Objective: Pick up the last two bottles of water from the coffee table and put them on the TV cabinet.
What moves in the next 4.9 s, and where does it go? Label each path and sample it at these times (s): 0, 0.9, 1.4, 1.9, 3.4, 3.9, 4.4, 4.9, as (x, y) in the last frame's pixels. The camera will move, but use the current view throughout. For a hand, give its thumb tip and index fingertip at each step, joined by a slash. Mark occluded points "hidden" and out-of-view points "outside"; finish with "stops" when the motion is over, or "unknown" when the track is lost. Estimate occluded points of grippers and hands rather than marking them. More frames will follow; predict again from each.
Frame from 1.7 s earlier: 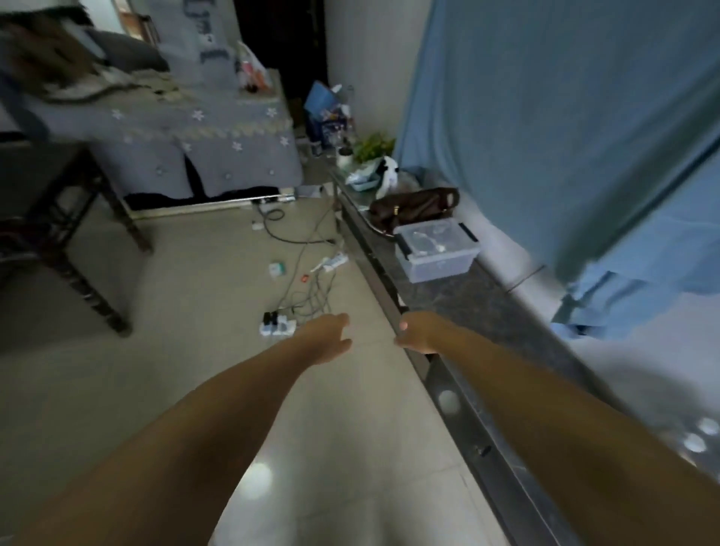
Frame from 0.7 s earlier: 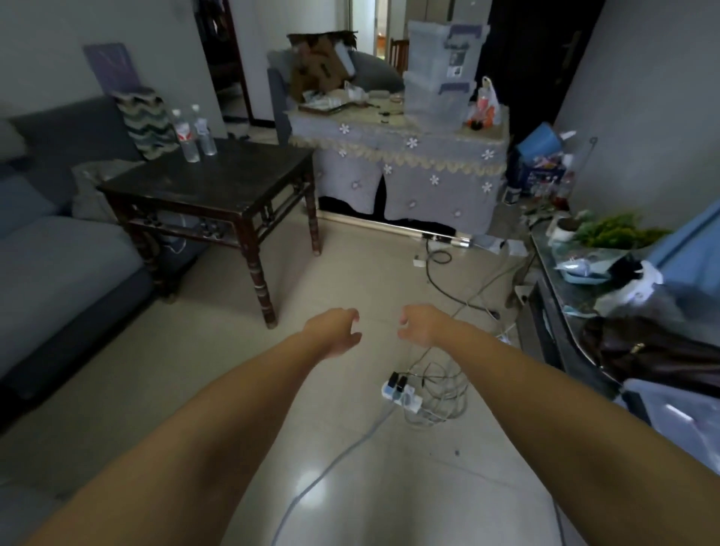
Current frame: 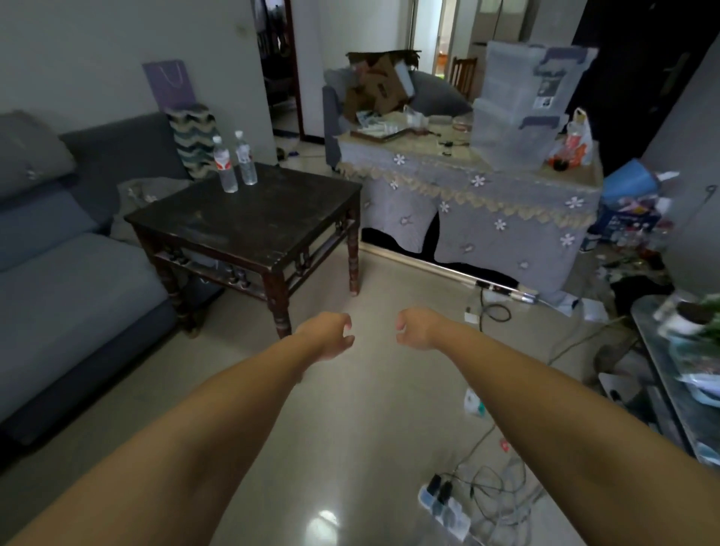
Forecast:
clear water bottle with red label: (225, 165) (225, 165) (225, 165) (225, 165) (229, 166) (256, 158) (304, 136) (389, 142)
clear water bottle with red label: (245, 159) (245, 159) (245, 159) (245, 159) (247, 163) (273, 149) (329, 133) (415, 140)
left hand: (350, 332)/(345, 323) (356, 205)/(352, 209) (325, 182)/(321, 185) (286, 163)/(284, 167) (238, 165)/(222, 170) (263, 155)/(256, 160) (314, 136)/(308, 138) (395, 142)/(391, 144)
right hand: (397, 330)/(402, 320) (389, 192)/(390, 196) (346, 174)/(349, 177) (305, 157)/(307, 160) (245, 167)/(247, 166) (270, 154)/(272, 154) (326, 140)/(328, 140) (406, 145)/(412, 146)

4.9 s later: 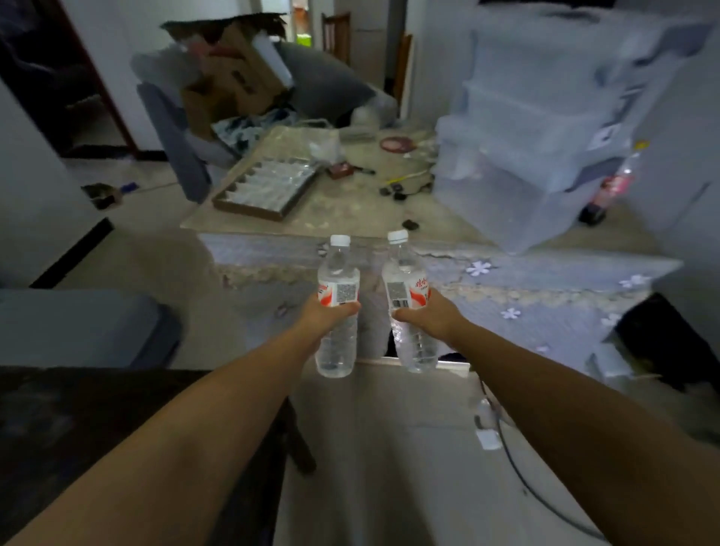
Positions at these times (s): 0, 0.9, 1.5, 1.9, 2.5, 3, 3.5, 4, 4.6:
clear water bottle with red label: (338, 307) (682, 379) outside hidden hidden hidden hidden hidden hidden
clear water bottle with red label: (409, 303) outside outside hidden hidden hidden hidden hidden hidden
left hand: (353, 308)/(338, 298) (709, 404)/(697, 387) outside unknown
right hand: (385, 314)/(394, 299) outside outside unknown

